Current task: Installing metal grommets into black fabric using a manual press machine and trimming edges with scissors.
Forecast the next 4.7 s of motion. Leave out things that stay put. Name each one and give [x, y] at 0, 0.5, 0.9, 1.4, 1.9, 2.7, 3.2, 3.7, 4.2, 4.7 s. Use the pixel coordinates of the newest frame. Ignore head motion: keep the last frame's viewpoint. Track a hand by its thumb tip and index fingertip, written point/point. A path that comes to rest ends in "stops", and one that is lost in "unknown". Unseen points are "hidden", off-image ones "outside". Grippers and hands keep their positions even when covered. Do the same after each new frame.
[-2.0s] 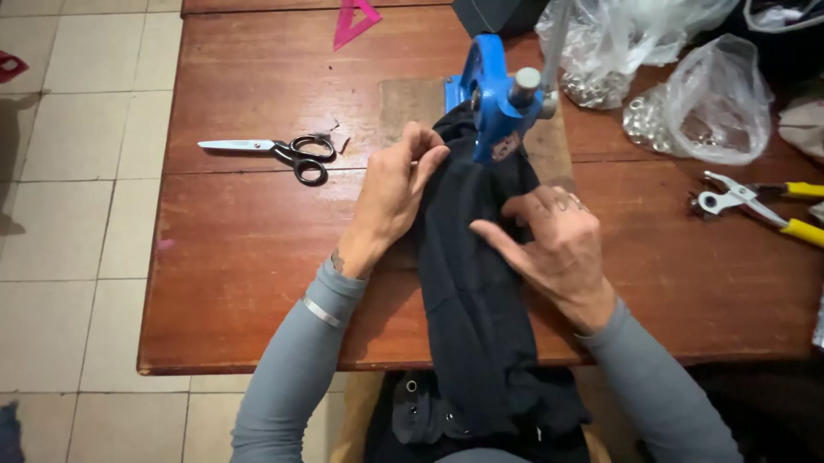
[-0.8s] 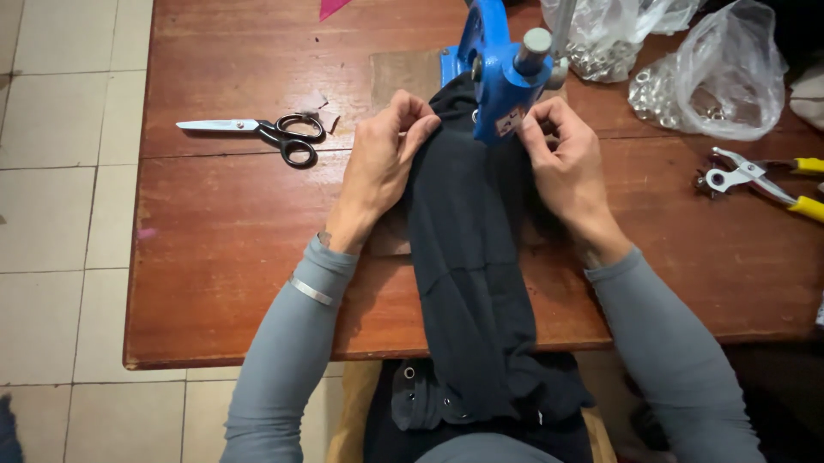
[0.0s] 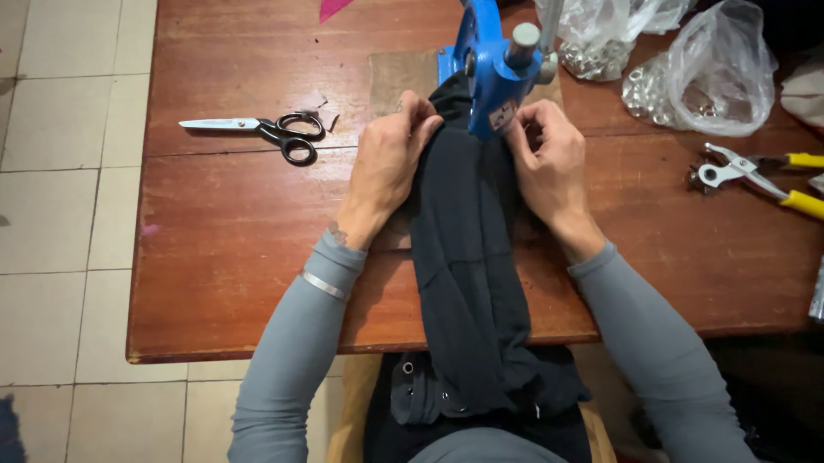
black fabric garment with grommets: [471, 260] [465, 250] [459, 242] [461, 247] [462, 243] [460, 247] [460, 248] [458, 233] [460, 229] [454, 237]
left hand: [437, 119]/[426, 114] [430, 119]/[418, 116] [430, 118]/[422, 114] [431, 115]/[423, 110] [430, 113]/[420, 106] [438, 130]/[429, 123] [434, 114]/[422, 110] [461, 152]/[452, 115] [466, 165]/[461, 121] [465, 159]/[457, 115]
right hand: [510, 117]/[518, 122] [483, 199]/[497, 193] [482, 207]/[500, 195] [504, 123]/[507, 126] [512, 109]/[506, 110] [500, 113]/[497, 107] [506, 106]/[510, 101] [474, 201]/[487, 187] [502, 186]/[514, 172] [495, 156]/[496, 138]

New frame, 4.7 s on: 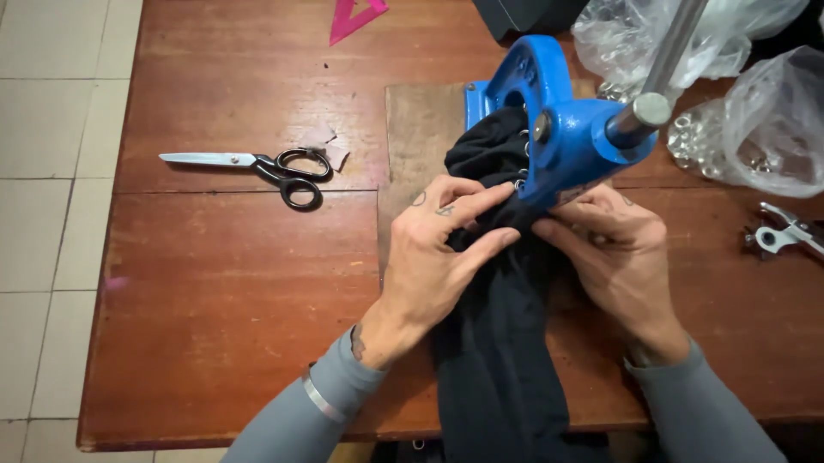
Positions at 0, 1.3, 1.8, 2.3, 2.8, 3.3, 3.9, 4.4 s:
black fabric garment with grommets: [496, 328] [500, 328] [499, 327] [500, 329] [510, 355] [529, 371] [511, 387] [520, 400]
left hand: [514, 236]/[509, 186] [521, 226]/[513, 193] [518, 230]/[513, 192] [519, 233]/[521, 191] [495, 232]/[463, 189] [488, 248]/[483, 239] outside [490, 244]/[482, 217]
right hand: [544, 228]/[546, 206] [536, 237]/[544, 198] [536, 222]/[541, 217] [554, 224]/[544, 209] [546, 243]/[580, 208] [579, 252]/[601, 251] outside [553, 271]/[570, 235]

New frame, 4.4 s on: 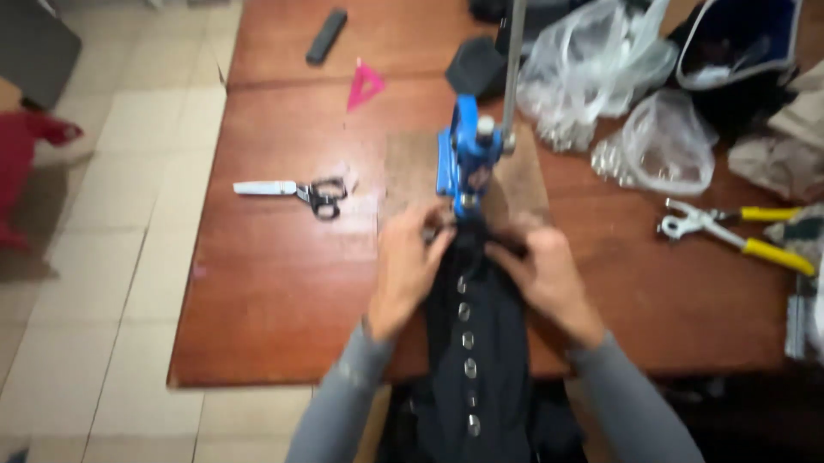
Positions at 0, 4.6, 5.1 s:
black fabric garment with grommets: [476, 354] hidden [654, 263]

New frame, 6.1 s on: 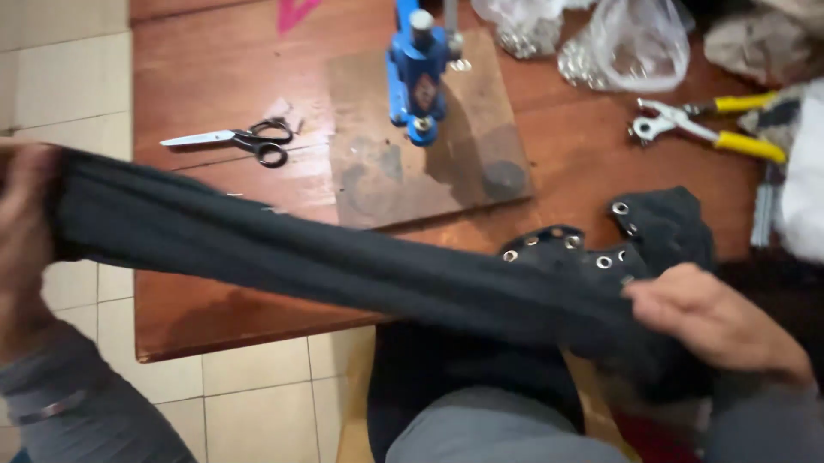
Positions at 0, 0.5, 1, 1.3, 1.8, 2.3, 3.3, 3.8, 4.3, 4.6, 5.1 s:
black fabric garment with grommets: [463, 289] [416, 253] [411, 206] [412, 207] [400, 223] [408, 215] [437, 229] [444, 237] [445, 245] [438, 241] [448, 261]
left hand: [71, 151]/[81, 155] [23, 86]/[59, 81] [57, 10]/[32, 1] [403, 297]/[395, 278] [183, 135]/[144, 126] [398, 271]/[394, 243] [425, 278]/[427, 275] [392, 275]/[384, 228] [474, 305]/[457, 276] [413, 263]/[383, 233] [461, 309]/[440, 283]
right hand: [639, 300]/[620, 314] [552, 259]/[548, 248] [457, 146]/[457, 135] [457, 148]/[463, 142] [494, 222]/[506, 210] [452, 270]/[450, 240] [465, 294]/[481, 265] [458, 321]/[455, 274] [487, 247]/[490, 211] [455, 278]/[477, 242] [469, 262]/[500, 228]

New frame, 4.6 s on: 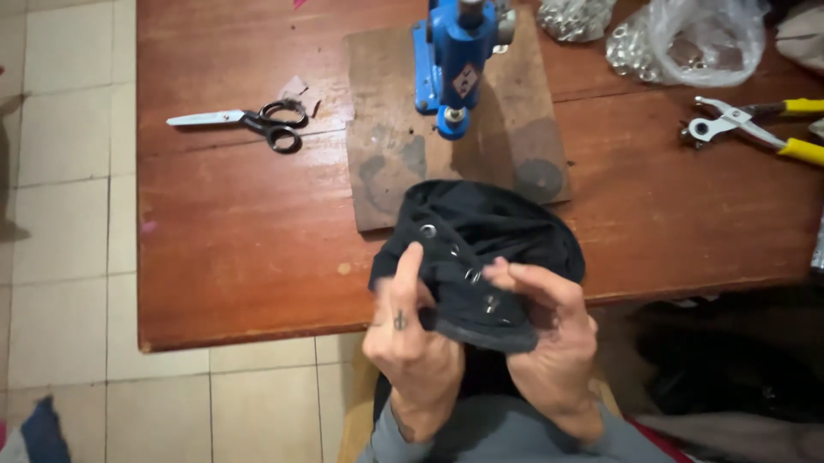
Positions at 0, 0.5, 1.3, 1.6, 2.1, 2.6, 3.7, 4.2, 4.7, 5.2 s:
black fabric garment with grommets: [476, 264] [485, 283] [501, 281] [514, 292] [512, 305] [514, 314] [526, 287] [515, 263] [499, 277] [499, 277]
black-handled scissors: [243, 118] [243, 118] [243, 118] [243, 118] [243, 118] [243, 118] [243, 118] [243, 118] [246, 152] [478, 321]
left hand: [448, 287]/[419, 255] [496, 337]/[475, 309] [470, 302]/[469, 278] [489, 335]/[491, 297] [498, 255]/[476, 227] [434, 254]/[445, 246] [424, 259]/[428, 263] [392, 241]/[393, 216] [267, 154]/[246, 139] [473, 351]/[450, 316]
right hand: [491, 303]/[520, 268] [506, 285]/[546, 252] [499, 306]/[534, 268] [523, 287]/[526, 248] [532, 303]/[509, 265] [551, 331]/[504, 286] [674, 264]/[670, 251] [793, 114]/[807, 100] [703, 271]/[712, 263] [561, 359]/[540, 325]

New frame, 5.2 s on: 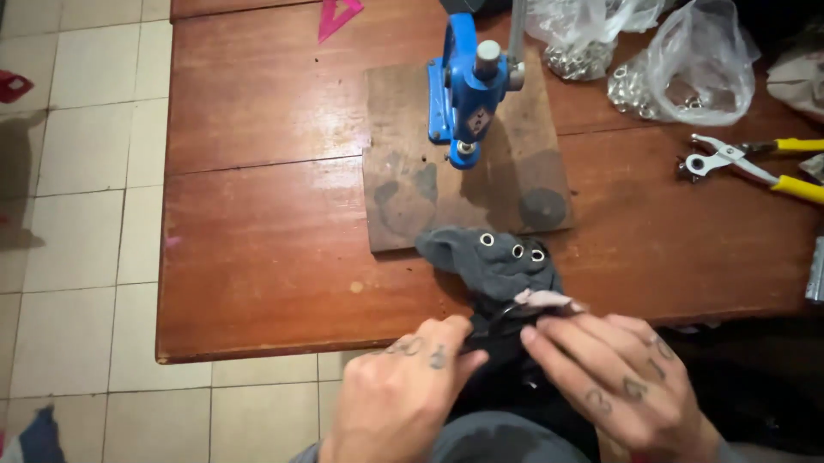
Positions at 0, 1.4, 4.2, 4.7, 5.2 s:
black fabric garment with grommets: [500, 283] [511, 288] [547, 305] [547, 306] [552, 309]
black-handled scissors: [479, 332] [658, 260] hidden hidden hidden
left hand: [474, 361]/[452, 327] [494, 279]/[488, 232] [523, 271]/[521, 264] stops
right hand: [557, 369]/[537, 337] [545, 257]/[578, 255] unknown

